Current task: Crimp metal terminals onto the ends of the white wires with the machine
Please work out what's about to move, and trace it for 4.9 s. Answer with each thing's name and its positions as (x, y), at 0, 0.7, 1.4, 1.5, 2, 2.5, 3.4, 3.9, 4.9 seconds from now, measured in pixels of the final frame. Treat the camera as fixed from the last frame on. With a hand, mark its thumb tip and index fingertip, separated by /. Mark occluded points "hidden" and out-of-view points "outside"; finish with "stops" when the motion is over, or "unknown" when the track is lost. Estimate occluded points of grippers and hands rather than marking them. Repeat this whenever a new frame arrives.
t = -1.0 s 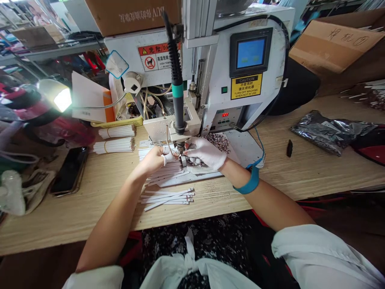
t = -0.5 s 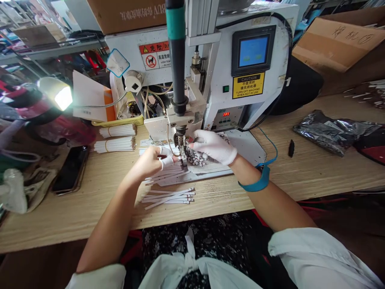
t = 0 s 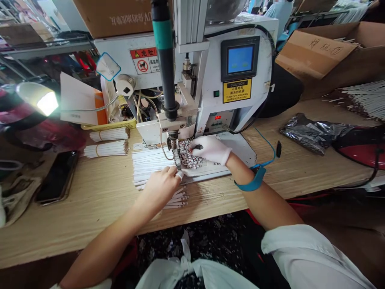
white wire: hidden (164, 166) (164, 160) (164, 159) (165, 158) (164, 157) hidden hidden hidden
left hand: (172, 179)/(175, 181) (171, 167)/(167, 171) (171, 161)/(167, 166) (171, 162)/(167, 166) (171, 162)/(167, 165) (171, 163)/(168, 165) (155, 169)/(161, 169) (160, 162)/(164, 163) (167, 157)/(165, 161)
right hand: (192, 151)/(189, 152) (189, 148)/(189, 148) (176, 158)/(178, 152) (176, 158)/(178, 153) (177, 158)/(178, 152) (177, 157)/(180, 151) (191, 145)/(189, 146) (194, 144)/(191, 146) (178, 157)/(178, 153)

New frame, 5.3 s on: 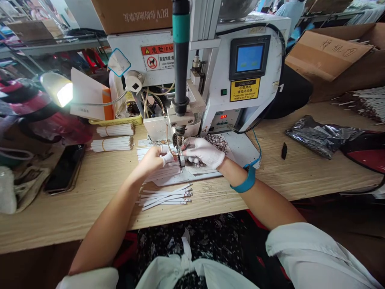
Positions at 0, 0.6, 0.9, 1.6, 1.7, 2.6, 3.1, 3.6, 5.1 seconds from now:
left hand: (176, 158)/(173, 162) (177, 157)/(174, 162) (176, 156)/(174, 161) (167, 166)/(171, 166) (164, 163)/(166, 163) (169, 157)/(167, 161) (178, 159)/(170, 165) stops
right hand: (183, 154)/(182, 149) (183, 153)/(184, 149) (183, 154)/(185, 149) (194, 150)/(190, 150) (194, 150)/(189, 150) (194, 153)/(189, 154) (188, 153)/(186, 154) (184, 152)/(188, 149) (182, 153)/(184, 149)

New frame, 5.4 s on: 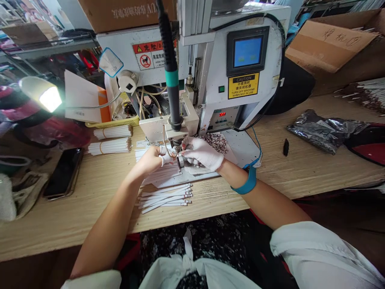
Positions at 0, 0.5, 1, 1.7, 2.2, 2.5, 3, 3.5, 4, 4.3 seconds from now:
white wire: hidden hidden (158, 156) (165, 163) (167, 157) (167, 156) (168, 156) (168, 156) (168, 156) (169, 167)
left hand: (175, 160)/(172, 162) (177, 159)/(171, 163) (160, 155)/(161, 156) (165, 164)/(168, 166) (174, 159)/(169, 165) (172, 159)/(169, 165) (174, 159)/(171, 165) (174, 159)/(169, 164) (174, 159)/(168, 163) (175, 161)/(171, 165)
right hand: (181, 154)/(183, 148) (189, 158)/(187, 157) (192, 148)/(186, 149) (192, 152)/(188, 154) (183, 148)/(185, 149) (181, 153)/(182, 151) (181, 154)/(182, 150) (182, 154)/(183, 150) (182, 153)/(185, 148) (177, 171)/(179, 176)

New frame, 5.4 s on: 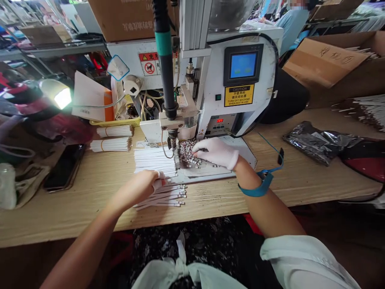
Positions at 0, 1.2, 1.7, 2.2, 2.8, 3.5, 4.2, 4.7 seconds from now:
left hand: (161, 180)/(161, 187) (171, 160)/(167, 164) unknown
right hand: (195, 152)/(191, 155) (183, 153)/(184, 153) (176, 155)/(179, 152) (176, 156)/(179, 152) (176, 156)/(180, 151) (183, 153)/(185, 149) (187, 154)/(186, 157) (185, 147)/(187, 150)

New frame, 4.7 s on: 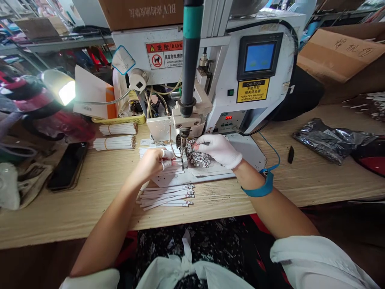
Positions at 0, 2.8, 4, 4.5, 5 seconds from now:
white wire with metal terminal: hidden hidden hidden (356, 49) (360, 109)
left hand: (175, 160)/(172, 164) (164, 167)/(169, 169) (165, 163)/(170, 164) unknown
right hand: (194, 146)/(196, 149) (203, 145)/(202, 143) outside outside/(383, 50) outside

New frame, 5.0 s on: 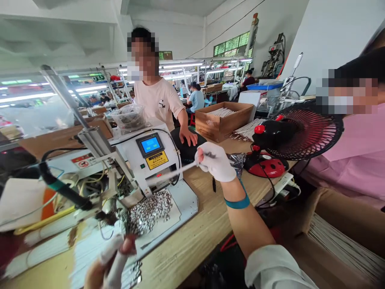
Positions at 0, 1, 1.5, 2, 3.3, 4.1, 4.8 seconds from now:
white wire with metal terminal: (174, 173) (172, 208) (170, 221) (171, 221) (179, 203) (181, 200) (180, 198)
left hand: (133, 242)/(139, 240) (173, 212)/(177, 225) (173, 205)/(176, 204) (175, 202)/(175, 204) (180, 208)/(184, 215) (181, 212)/(184, 221) (184, 209)/(182, 221)
right hand: (196, 156)/(198, 154) (170, 200)/(171, 202) (293, 188)/(247, 178) (289, 198)/(248, 190) (180, 169)/(182, 173) (180, 174)/(184, 178) (178, 176)/(176, 181)

